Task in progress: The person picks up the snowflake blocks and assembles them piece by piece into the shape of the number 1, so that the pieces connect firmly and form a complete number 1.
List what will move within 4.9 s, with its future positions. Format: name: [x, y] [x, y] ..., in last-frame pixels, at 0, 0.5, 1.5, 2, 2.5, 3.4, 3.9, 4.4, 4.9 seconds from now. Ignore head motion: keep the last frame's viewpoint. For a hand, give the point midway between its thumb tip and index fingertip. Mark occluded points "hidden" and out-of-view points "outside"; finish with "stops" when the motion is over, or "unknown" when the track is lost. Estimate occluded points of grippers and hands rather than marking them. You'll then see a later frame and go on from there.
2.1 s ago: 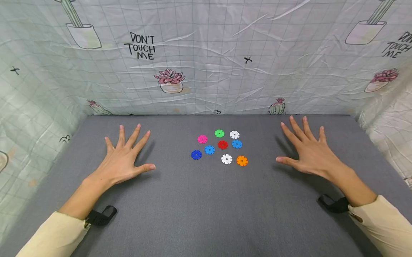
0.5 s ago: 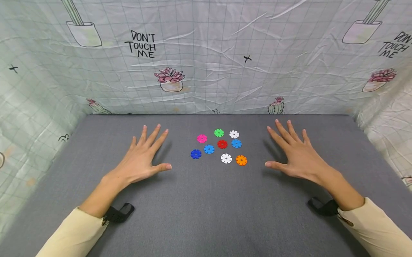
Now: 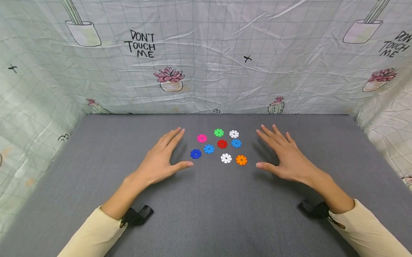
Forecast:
white snowflake block: [226, 158] [226, 158] [227, 162] [229, 164] [226, 159] [218, 171] [218, 173] [219, 176] [219, 179]
orange snowflake block: [241, 160] [241, 160] [241, 160] [242, 161] [241, 159] [229, 172] [228, 174] [229, 177] [230, 181]
left hand: [186, 147] [216, 156] [228, 162] [226, 162] [223, 158] [214, 172] [216, 172] [216, 178] [216, 182]
right hand: [257, 149] [247, 152] [240, 159] [241, 161] [240, 157] [228, 170] [228, 172] [228, 176] [228, 179]

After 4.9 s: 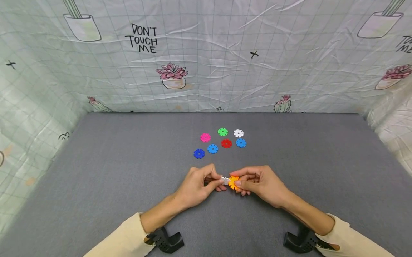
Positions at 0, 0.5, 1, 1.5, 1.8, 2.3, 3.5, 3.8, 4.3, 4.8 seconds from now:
white snowflake block: [224, 181] [223, 178] [222, 177] [220, 182] [218, 178] [219, 182] [211, 178] stops
orange snowflake block: [235, 183] [233, 181] [233, 177] [229, 180] [227, 176] [229, 180] [221, 176] stops
right hand: [233, 180] [232, 179] [234, 175] [230, 176] [232, 173] [231, 179] [241, 155] [245, 143] [240, 141] [240, 142]

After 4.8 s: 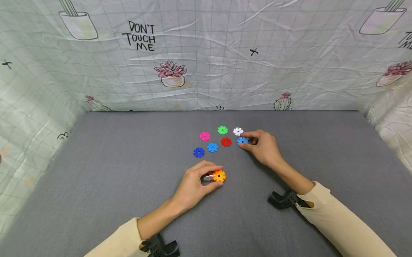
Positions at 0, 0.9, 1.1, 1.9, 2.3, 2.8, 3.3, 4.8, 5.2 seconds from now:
orange snowflake block: [219, 176] [219, 176] [219, 175] [219, 177] [219, 177] [219, 178] [218, 179] [211, 177] [210, 176]
light blue snowflake block: [243, 142] [239, 152] [237, 157] [230, 173] [229, 173] [228, 174] [226, 175] [222, 176] [222, 176]
right hand: [239, 140] [238, 151] [237, 157] [229, 172] [228, 173] stops

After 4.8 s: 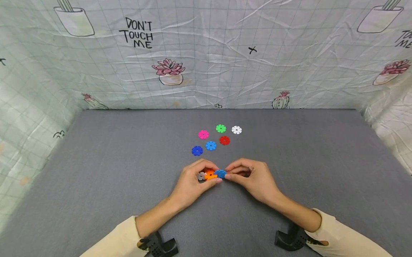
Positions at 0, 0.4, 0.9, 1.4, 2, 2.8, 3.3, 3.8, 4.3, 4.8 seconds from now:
red snowflake block: [225, 141] [225, 141] [225, 141] [225, 141] [224, 140] [229, 147] [231, 160] [229, 166] [227, 169] [226, 172]
right hand: [224, 174] [224, 173] [230, 155] [226, 142] [223, 139] [225, 146] [229, 158] [226, 165] [224, 167] [224, 173]

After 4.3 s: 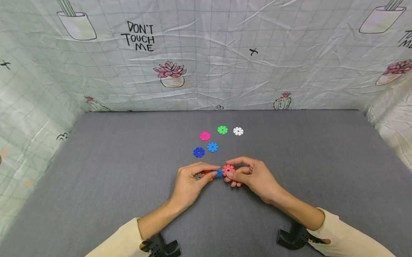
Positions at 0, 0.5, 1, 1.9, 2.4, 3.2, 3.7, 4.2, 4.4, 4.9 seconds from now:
red snowflake block: [229, 171] [228, 174] [228, 175] [227, 176] [227, 175] [224, 176] [221, 178] stops
left hand: [216, 172] [217, 174] [217, 175] [218, 176] [217, 175] [217, 175] [220, 181] stops
right hand: [226, 169] [226, 175] [226, 177] [226, 177] [225, 174] [227, 171] [225, 174] [227, 169] [228, 159] [214, 146]

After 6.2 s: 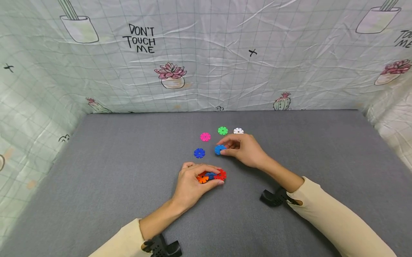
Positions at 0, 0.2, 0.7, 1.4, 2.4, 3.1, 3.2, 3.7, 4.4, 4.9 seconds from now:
light blue snowflake block: [220, 150] [224, 153] [235, 167] [231, 173] [229, 176] stops
right hand: [218, 150] [223, 153] [233, 166] [231, 174] [228, 176] [228, 175] [229, 174] [231, 173] [234, 168] [218, 152]

